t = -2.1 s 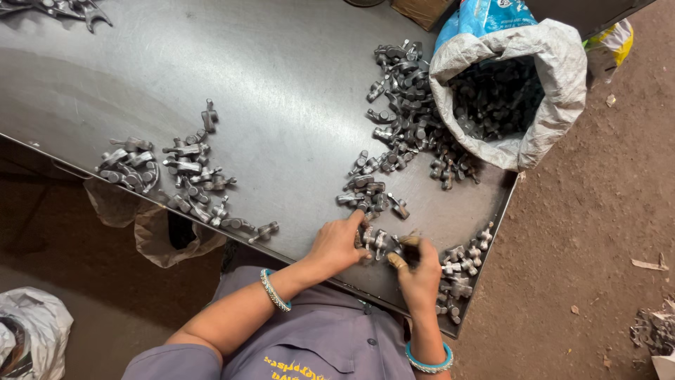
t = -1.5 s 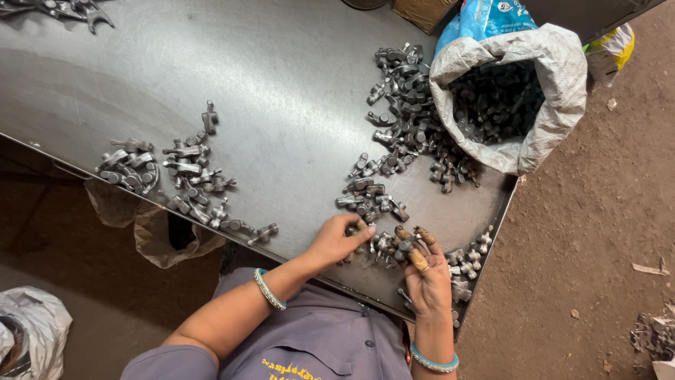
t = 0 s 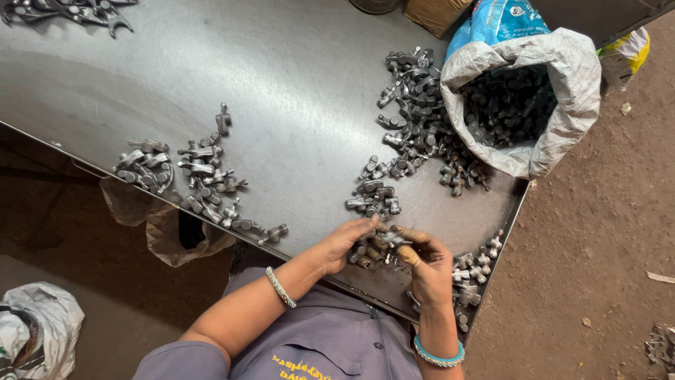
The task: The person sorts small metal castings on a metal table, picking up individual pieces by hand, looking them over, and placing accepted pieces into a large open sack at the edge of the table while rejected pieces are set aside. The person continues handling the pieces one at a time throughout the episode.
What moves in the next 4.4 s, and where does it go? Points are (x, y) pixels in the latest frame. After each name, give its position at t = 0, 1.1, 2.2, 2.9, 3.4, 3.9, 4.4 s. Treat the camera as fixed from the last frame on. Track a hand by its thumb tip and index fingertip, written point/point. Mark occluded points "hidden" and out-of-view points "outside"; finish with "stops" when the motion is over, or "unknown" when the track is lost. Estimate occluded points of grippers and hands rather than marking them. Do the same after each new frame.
handful of small metal castings: (364, 249) (357, 244) (347, 227) (347, 232) (331, 222) (345, 229) (369, 251)
small metal rocker casting: hidden (409, 233) (409, 211) (383, 225) hidden hidden hidden
small metal rocker casting: hidden hidden hidden hidden (384, 240) (401, 242) (402, 244)
left hand: (377, 217)/(385, 230) (373, 227)/(376, 218) (366, 232)/(364, 210) (355, 210)/(366, 215) (338, 198)/(348, 199) (355, 208)/(366, 211) (384, 238)/(386, 236)
right hand: (404, 250)/(408, 236) (427, 235)/(428, 227) (408, 224)/(417, 208) (380, 248)/(398, 227) (380, 249)/(394, 230) (409, 248)/(415, 236) (415, 253)/(414, 236)

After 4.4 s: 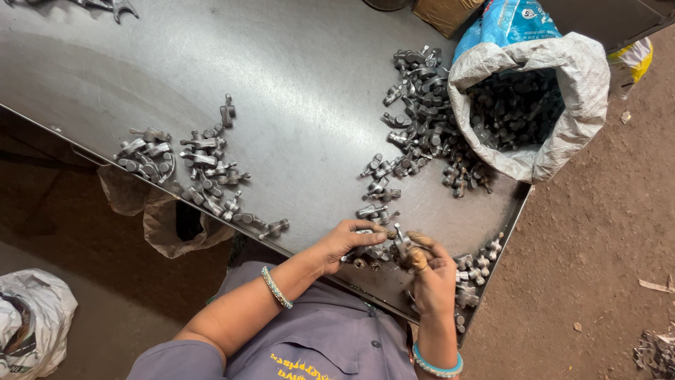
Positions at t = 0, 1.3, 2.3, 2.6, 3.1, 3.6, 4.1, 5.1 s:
handful of small metal castings: (368, 249) (420, 153) hidden hidden hidden hidden hidden hidden
small metal rocker casting: (401, 244) (489, 302) hidden hidden hidden hidden hidden hidden
small metal rocker casting: hidden (383, 253) (396, 245) (406, 243) (384, 225) hidden hidden hidden
small metal rocker casting: hidden hidden hidden hidden hidden (400, 230) (404, 242) (516, 337)
handful of small metal castings: hidden hidden hidden hidden (356, 229) (358, 202) (364, 208) (350, 220)
left hand: (383, 237)/(385, 235) (432, 177)/(433, 156) (363, 239)/(383, 192) (374, 230)/(371, 186) (367, 203)/(369, 214) (368, 220)/(364, 190) (372, 221)/(369, 196) (367, 221)/(370, 202)
right hand: (414, 253)/(414, 236) (499, 296)/(513, 300) (394, 254)/(405, 239) (415, 251)/(422, 237) (381, 235)/(402, 222) (396, 237)/(411, 223) (410, 256)/(417, 237) (508, 323)/(522, 321)

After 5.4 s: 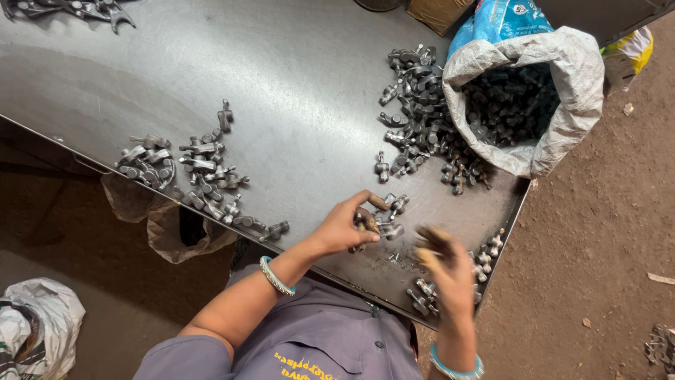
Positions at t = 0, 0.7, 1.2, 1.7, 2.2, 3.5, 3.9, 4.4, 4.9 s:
handful of small metal castings: (363, 225) (366, 222) (352, 227) (356, 224) (368, 228) (366, 227) (343, 210) (339, 206) (351, 217)
small metal rocker casting: hidden hidden (400, 212) (409, 232) (409, 241) (445, 248) (540, 320) hidden hidden
small metal rocker casting: hidden hidden hidden (379, 212) (379, 212) (379, 212) (379, 212) (379, 212) (392, 224)
left hand: (378, 240)/(384, 208) (377, 234)/(381, 206) (364, 200)/(371, 213) (379, 224)/(382, 201) (391, 232)/(395, 211) (387, 235)/(388, 228) (364, 212)/(367, 207) (364, 201)/(364, 202) (373, 228)/(371, 221)
right hand: (425, 252)/(430, 233) (400, 246)/(407, 233) (397, 227)/(399, 204) (409, 241)/(421, 227) (420, 246)/(421, 233) (443, 254)/(448, 232) (525, 306)/(531, 303) (444, 254)/(457, 247) (409, 226)/(414, 214)

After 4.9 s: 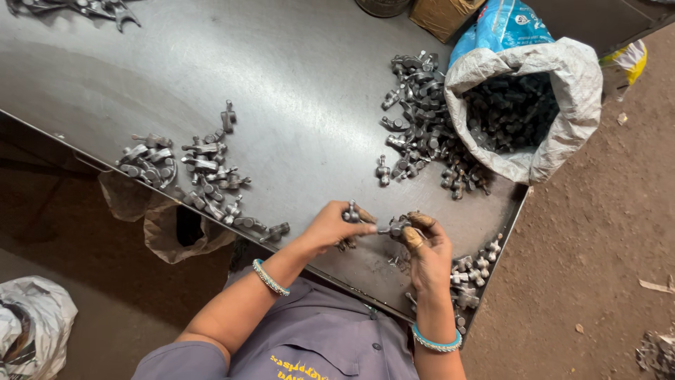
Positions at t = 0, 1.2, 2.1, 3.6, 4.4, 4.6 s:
handful of small metal castings: (350, 220) (414, 215) hidden hidden hidden hidden
small metal rocker casting: (395, 227) (508, 331) hidden hidden hidden hidden
cluster of small metal castings: (403, 164) (403, 164) (398, 163) (386, 191) stops
handful of small metal castings: hidden hidden hidden hidden (364, 243) (351, 234)
left hand: (372, 231)/(370, 224) (434, 187)/(431, 195) (405, 178)/(428, 125) (357, 206)/(360, 173) (366, 214)/(372, 225) (356, 201)/(363, 213)
right hand: (408, 229)/(413, 217) (495, 308)/(512, 319) (438, 182)/(478, 171) (402, 258)/(414, 247) (398, 245)/(415, 228) (390, 248)/(408, 237)

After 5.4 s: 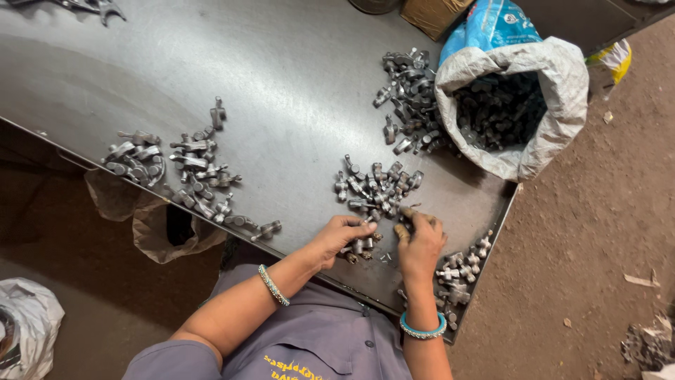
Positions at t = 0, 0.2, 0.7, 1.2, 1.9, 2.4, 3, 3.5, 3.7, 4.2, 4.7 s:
handful of small metal castings: (359, 243) (355, 236) (358, 252) (352, 244) (342, 227) (348, 233) (355, 235) (361, 239) (361, 240) (358, 261) (354, 239)
small metal rocker casting: (406, 216) (410, 227) (389, 246) (369, 238) hidden hidden hidden hidden hidden hidden hidden
small metal rocker casting: hidden hidden hidden hidden (394, 218) (400, 240) (400, 246) (392, 250) (391, 250) (393, 253) (427, 267)
left hand: (374, 225)/(371, 232) (372, 229)/(368, 231) (377, 236)/(378, 245) (361, 208)/(368, 236) (357, 230)/(360, 209) (366, 237)/(370, 225) (376, 236)/(376, 228) (384, 238)/(383, 235) (383, 237)/(378, 237) (379, 239)/(384, 249) (376, 241)/(373, 244)
right hand: (398, 228)/(408, 212) (400, 233)/(410, 218) (405, 245)/(402, 237) (383, 250)/(389, 234) (395, 233)/(405, 218) (409, 251)/(411, 236) (409, 257)/(415, 244) (409, 268)/(415, 256) (402, 261)/(412, 249) (410, 253)/(406, 246) (446, 272)/(448, 267)

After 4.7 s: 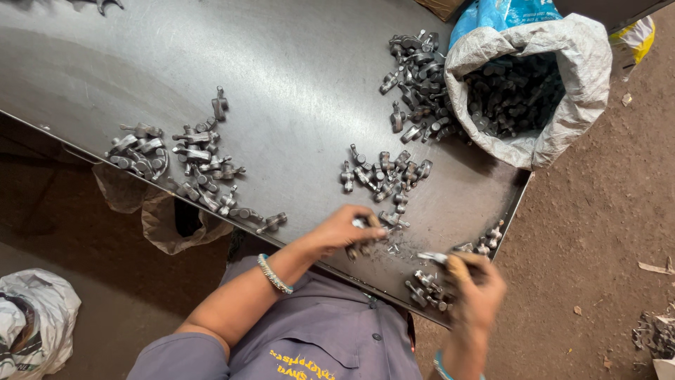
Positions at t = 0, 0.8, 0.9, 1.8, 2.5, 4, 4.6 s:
handful of small metal castings: (361, 230) (338, 186) (338, 192) (361, 252) (362, 247) (361, 247) (351, 227)
small metal rocker casting: hidden (377, 230) (383, 234) (394, 243) (384, 233) hidden hidden
left hand: (383, 232)/(380, 234) (349, 192)/(345, 168) (348, 201)/(346, 179) (381, 230)/(386, 240) (374, 217)/(383, 228) (378, 220)/(377, 238) (358, 199)/(372, 216)
right hand: (455, 262)/(457, 258) (385, 250)/(369, 235) (388, 246)/(381, 234) (412, 243)/(407, 234) (388, 259)/(392, 244) (412, 237)/(406, 230) (396, 208)/(413, 199)

